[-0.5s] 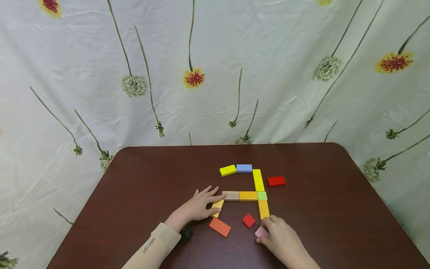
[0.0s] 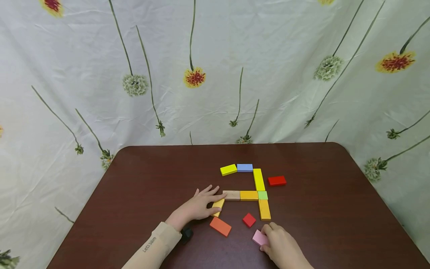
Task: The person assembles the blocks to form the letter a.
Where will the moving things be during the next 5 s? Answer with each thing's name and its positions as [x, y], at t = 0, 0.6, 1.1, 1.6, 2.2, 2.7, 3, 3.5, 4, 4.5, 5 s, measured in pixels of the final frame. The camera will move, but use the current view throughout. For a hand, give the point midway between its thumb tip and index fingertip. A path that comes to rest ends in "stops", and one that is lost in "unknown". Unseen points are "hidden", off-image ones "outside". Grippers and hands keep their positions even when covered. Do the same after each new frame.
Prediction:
pink rectangular block: [262, 239] [244, 240] [239, 236] stops
red rectangular block: [277, 181] [277, 181] [277, 181] [277, 181] [277, 181] [277, 181] [277, 181] [277, 181] [276, 181] [280, 186] [282, 203]
right hand: [254, 242] [235, 242] [230, 237] [230, 236] [237, 220] [242, 221] [243, 221] [251, 202] [266, 183] [270, 188] [272, 204]

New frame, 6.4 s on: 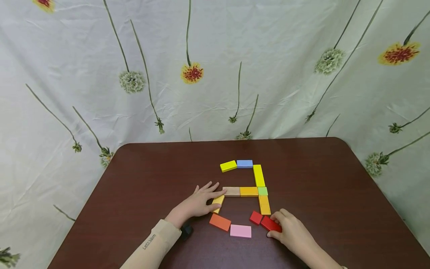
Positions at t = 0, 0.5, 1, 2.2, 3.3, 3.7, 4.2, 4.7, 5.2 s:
right hand: [260, 228] [257, 227] [239, 232] [235, 228] [243, 219] [243, 220] [244, 221] [244, 221] [252, 221]

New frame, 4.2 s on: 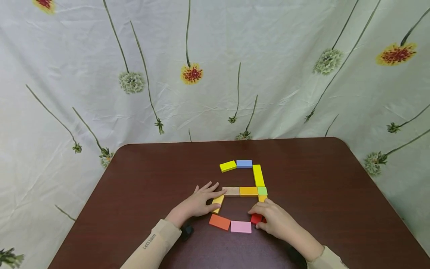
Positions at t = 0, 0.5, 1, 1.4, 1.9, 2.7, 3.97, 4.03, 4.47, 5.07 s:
red rectangular block: hidden hidden [269, 222] [271, 224] [271, 221] hidden [272, 213] stops
right hand: [244, 220] [244, 220] [252, 220] [261, 227] [260, 226] [234, 224] [212, 222] [211, 222] [212, 224] [215, 224]

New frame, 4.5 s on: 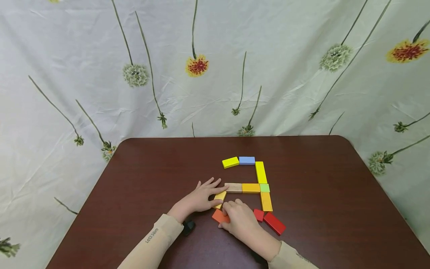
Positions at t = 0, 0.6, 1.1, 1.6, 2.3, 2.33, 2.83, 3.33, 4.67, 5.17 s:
right hand: [214, 222] [216, 222] [229, 220] [237, 226] [243, 216] [245, 215] [260, 220] [262, 222] [249, 216] [252, 215]

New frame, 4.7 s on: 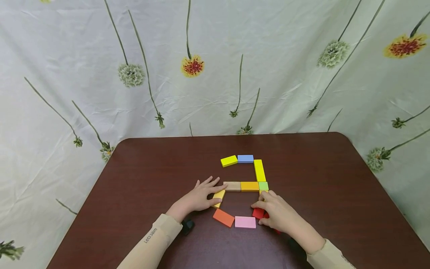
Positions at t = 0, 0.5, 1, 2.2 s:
red rectangular block: [277, 230] [277, 230] [274, 219] [274, 223]
right hand: [247, 215] [251, 214] [262, 223] [251, 197]

